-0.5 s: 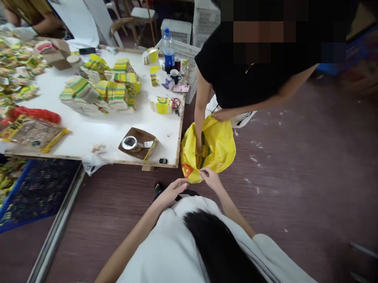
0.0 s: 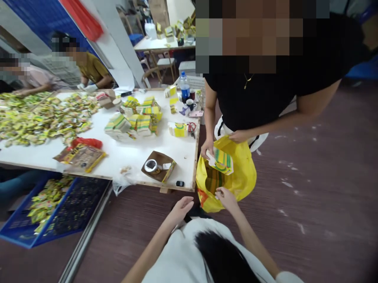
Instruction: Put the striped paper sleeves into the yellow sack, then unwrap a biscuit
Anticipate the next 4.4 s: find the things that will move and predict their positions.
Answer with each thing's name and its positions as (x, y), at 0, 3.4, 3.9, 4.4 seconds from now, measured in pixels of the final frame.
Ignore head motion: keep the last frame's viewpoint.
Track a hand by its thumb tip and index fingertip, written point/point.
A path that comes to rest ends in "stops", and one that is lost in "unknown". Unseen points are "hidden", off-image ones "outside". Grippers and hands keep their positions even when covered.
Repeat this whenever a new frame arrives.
stack of yellow-green striped paper sleeves: (220, 161) (189, 156) (132, 113) (144, 114)
right hand: (217, 193)/(216, 192) (180, 164)/(179, 151) (124, 113)/(129, 106) (135, 117)/(139, 115)

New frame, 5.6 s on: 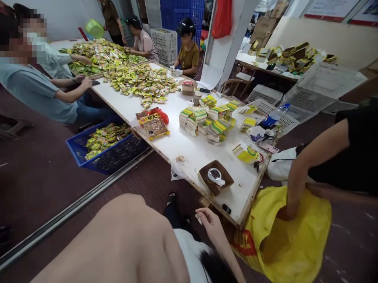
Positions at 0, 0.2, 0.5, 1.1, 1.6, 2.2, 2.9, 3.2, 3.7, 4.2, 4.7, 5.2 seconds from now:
brown and yellow biscuit bag: (152, 124) (152, 124) (152, 124) (152, 124) (152, 124) (152, 124) (152, 124) (152, 124) (154, 122) (155, 131) (159, 129) (162, 133)
red plastic bag: (161, 116) (161, 116) (161, 116) (161, 116) (161, 116) (161, 116) (161, 116) (161, 116) (161, 116) (161, 116) (154, 112) (158, 118)
right hand: (200, 211)/(196, 213) (196, 227)/(194, 224) (177, 229)/(175, 222) (125, 188)/(126, 192) (158, 141)/(153, 137) (166, 123)/(161, 121) (161, 113)/(156, 112) (162, 114)/(158, 114) (159, 117)/(159, 121) (159, 123)/(160, 129) (156, 125)/(157, 129) (155, 122)/(156, 126)

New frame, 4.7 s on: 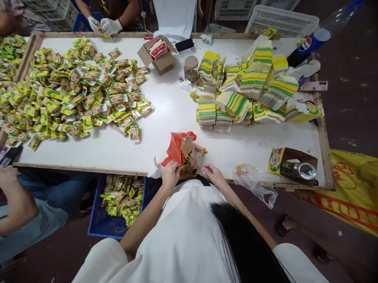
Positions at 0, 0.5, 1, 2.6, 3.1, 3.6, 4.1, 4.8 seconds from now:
brown and yellow biscuit bag: (190, 157) (196, 157) (201, 161) (188, 154) (182, 156) (182, 157) (184, 156) (183, 150)
left hand: (181, 167)/(181, 170) (186, 162)/(182, 163) (156, 150)/(155, 155) (186, 145)/(184, 144) (179, 144)/(177, 144) (181, 147)/(178, 150) (177, 141)/(177, 144) (216, 164)/(208, 161)
right hand: (201, 166)/(202, 167) (192, 160)/(193, 162) (200, 162)/(201, 169) (179, 166)/(181, 163) (178, 174)/(180, 171) unknown

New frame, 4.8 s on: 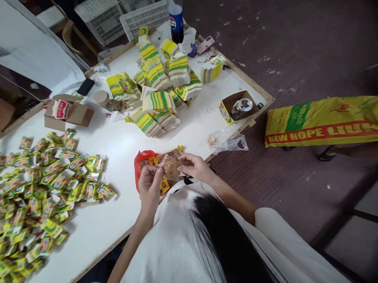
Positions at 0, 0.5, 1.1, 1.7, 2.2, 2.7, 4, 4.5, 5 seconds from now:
biscuit in clear wrapper: (172, 167) (176, 168) (187, 167) (242, 161) (328, 154) (351, 145) hidden hidden outside
left hand: (162, 169)/(158, 172) (177, 176)/(171, 169) (183, 169)/(178, 162) (244, 160)/(232, 155) (341, 157)/(322, 154) (366, 145)/(349, 145) unknown
right hand: (176, 169)/(175, 161) (181, 174)/(181, 166) (191, 170)/(192, 165) (245, 165)/(241, 156) (334, 155)/(324, 154) (356, 147)/(347, 148) outside outside outside

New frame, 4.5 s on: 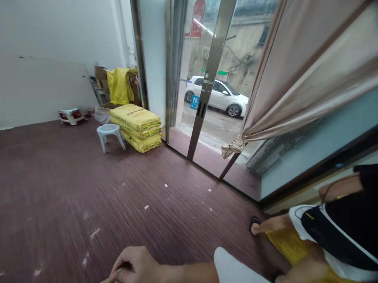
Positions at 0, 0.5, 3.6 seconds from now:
biscuit in clear wrapper: hidden (107, 220) (102, 117)
right hand: (114, 281)/(112, 281) (110, 210)/(107, 209) (103, 117)/(102, 117)

